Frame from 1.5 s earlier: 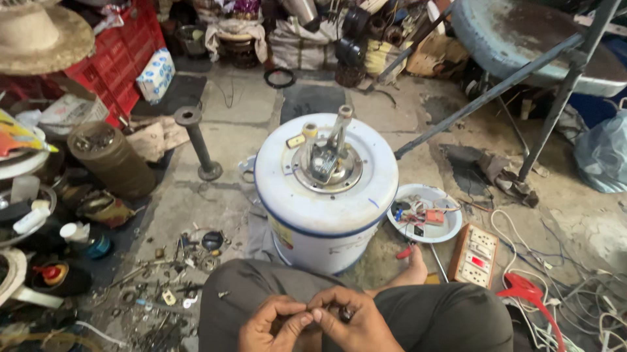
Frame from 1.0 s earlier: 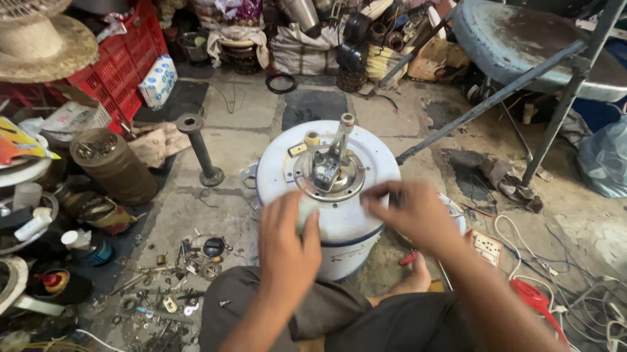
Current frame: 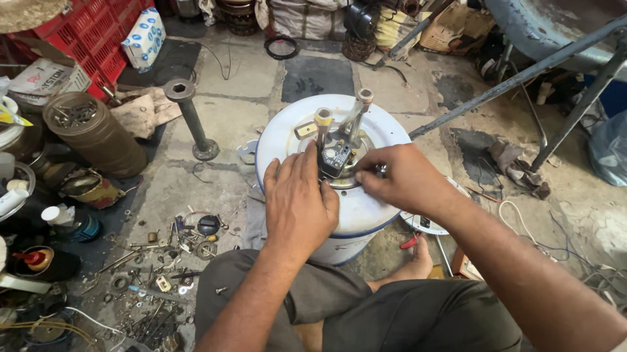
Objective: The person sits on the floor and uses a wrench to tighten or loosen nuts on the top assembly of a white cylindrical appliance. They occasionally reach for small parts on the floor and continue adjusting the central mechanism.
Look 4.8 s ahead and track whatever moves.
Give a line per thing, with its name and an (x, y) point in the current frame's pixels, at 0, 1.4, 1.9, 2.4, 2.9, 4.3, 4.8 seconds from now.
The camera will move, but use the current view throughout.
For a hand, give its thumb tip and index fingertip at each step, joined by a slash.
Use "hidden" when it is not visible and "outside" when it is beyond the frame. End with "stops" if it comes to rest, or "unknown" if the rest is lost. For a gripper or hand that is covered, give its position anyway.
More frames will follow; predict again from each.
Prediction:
left hand: (325, 187)/(308, 141) (332, 190)/(315, 143) (338, 189)/(317, 141) (324, 174)/(329, 143) (324, 176)/(321, 147) (315, 183)/(314, 148) (312, 181)/(311, 147)
right hand: (362, 180)/(357, 172) (364, 182)/(369, 175) (357, 184)/(374, 181) (356, 182)/(362, 174) stops

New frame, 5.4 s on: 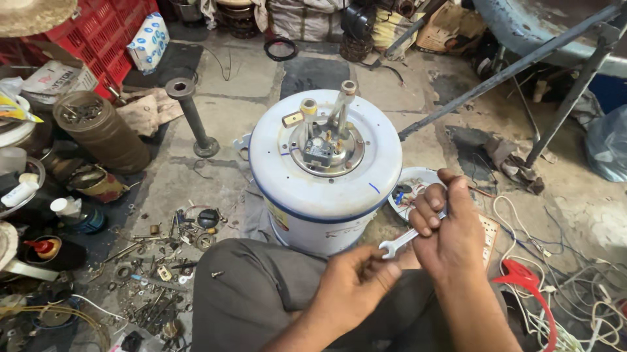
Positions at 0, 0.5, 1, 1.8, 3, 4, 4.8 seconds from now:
silver open-ended wrench: (409, 235) (389, 172) (377, 167) hidden (394, 146) (360, 140) (378, 156)
left hand: (395, 269)/(393, 266) (305, 163)/(296, 155) (297, 143)/(285, 106) (317, 138)/(303, 125) (302, 134)/(303, 127) (303, 135)/(304, 131) (306, 134)/(305, 138)
right hand: (463, 178)/(440, 175) (413, 182)/(401, 171) (402, 177)/(388, 163) (344, 229)/(331, 198) (417, 151)/(407, 142) (366, 118)/(363, 128) (333, 190)/(314, 194)

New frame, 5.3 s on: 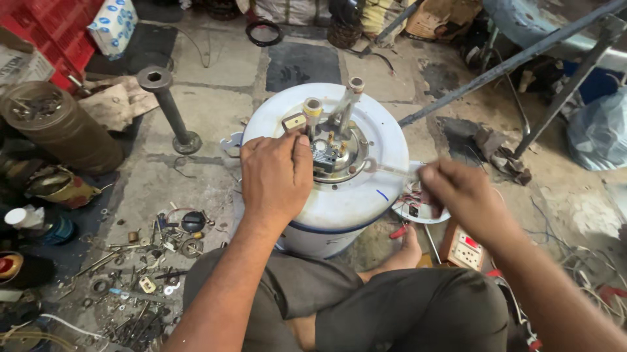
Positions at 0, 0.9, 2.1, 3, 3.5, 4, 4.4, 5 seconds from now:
silver open-ended wrench: (397, 171) (369, 149) (377, 138) (385, 163) (397, 176) (411, 189) (411, 189) (432, 157)
right hand: (427, 176)/(420, 184) (376, 128)/(381, 132) (394, 100)/(391, 119) (407, 154)/(403, 164) (385, 215)/(382, 228) (430, 192)/(418, 191) (425, 205)/(423, 191) (451, 177)/(446, 150)

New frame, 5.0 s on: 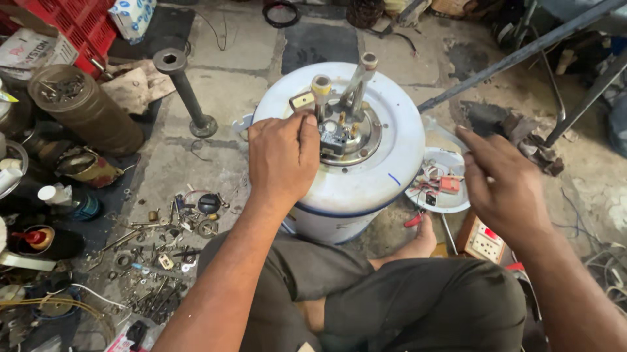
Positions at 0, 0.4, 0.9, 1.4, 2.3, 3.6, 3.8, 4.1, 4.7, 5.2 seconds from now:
silver open-ended wrench: (446, 137) (404, 155) (370, 184) (417, 177) (390, 123) (339, 225) (410, 175) (399, 131) (381, 133) (398, 141)
right hand: (466, 158)/(461, 130) (435, 162)/(418, 152) (375, 227)/(366, 188) (444, 178)/(444, 172) (408, 107)/(400, 102) (357, 243)/(343, 236) (443, 177)/(432, 184) (418, 115)/(417, 122) (389, 111)/(392, 110) (357, 180)/(334, 189)

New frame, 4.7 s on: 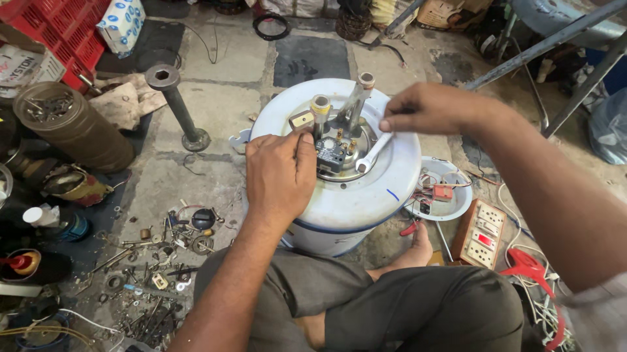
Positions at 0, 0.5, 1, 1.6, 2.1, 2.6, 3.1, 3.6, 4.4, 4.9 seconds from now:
silver open-ended wrench: (376, 148) (393, 155) (410, 162) (375, 142) (391, 171) (361, 218) (395, 149) (371, 133) (391, 158) (336, 190)
right hand: (384, 127)/(386, 125) (355, 196)/(333, 205) (431, 156)/(429, 160) (382, 125)/(380, 122) (408, 176)/(421, 186) (372, 248)/(360, 239) (414, 132)/(407, 135) (372, 114)/(367, 98) (420, 144)/(421, 145) (321, 202)/(303, 211)

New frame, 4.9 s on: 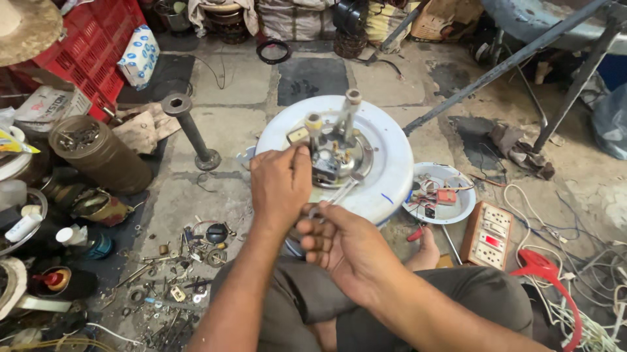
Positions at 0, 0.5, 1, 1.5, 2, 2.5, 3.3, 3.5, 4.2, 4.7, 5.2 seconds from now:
silver open-ended wrench: (337, 197) (406, 161) (374, 153) (389, 189) (325, 213) (384, 155) (369, 152) (376, 153) (394, 285) (356, 312) (283, 313)
left hand: (307, 149)/(310, 149) (308, 151)/(311, 148) (309, 150)/(312, 147) (310, 149)/(313, 147) (309, 149)/(312, 144) (306, 149)/(311, 144) (311, 150)/(314, 142) (312, 150)/(315, 143) (190, 194)/(202, 187) (254, 322)/(248, 319) (261, 311)/(268, 309)
right hand: (324, 208)/(308, 217) (439, 156)/(442, 164) (376, 131)/(381, 140) (407, 189)/(413, 212) (339, 248)/(327, 243) (401, 145)/(404, 152) (373, 141)/(372, 127) (378, 141)/(382, 129) (400, 300)/(394, 287) (338, 330)/(335, 307) (271, 318)/(270, 305)

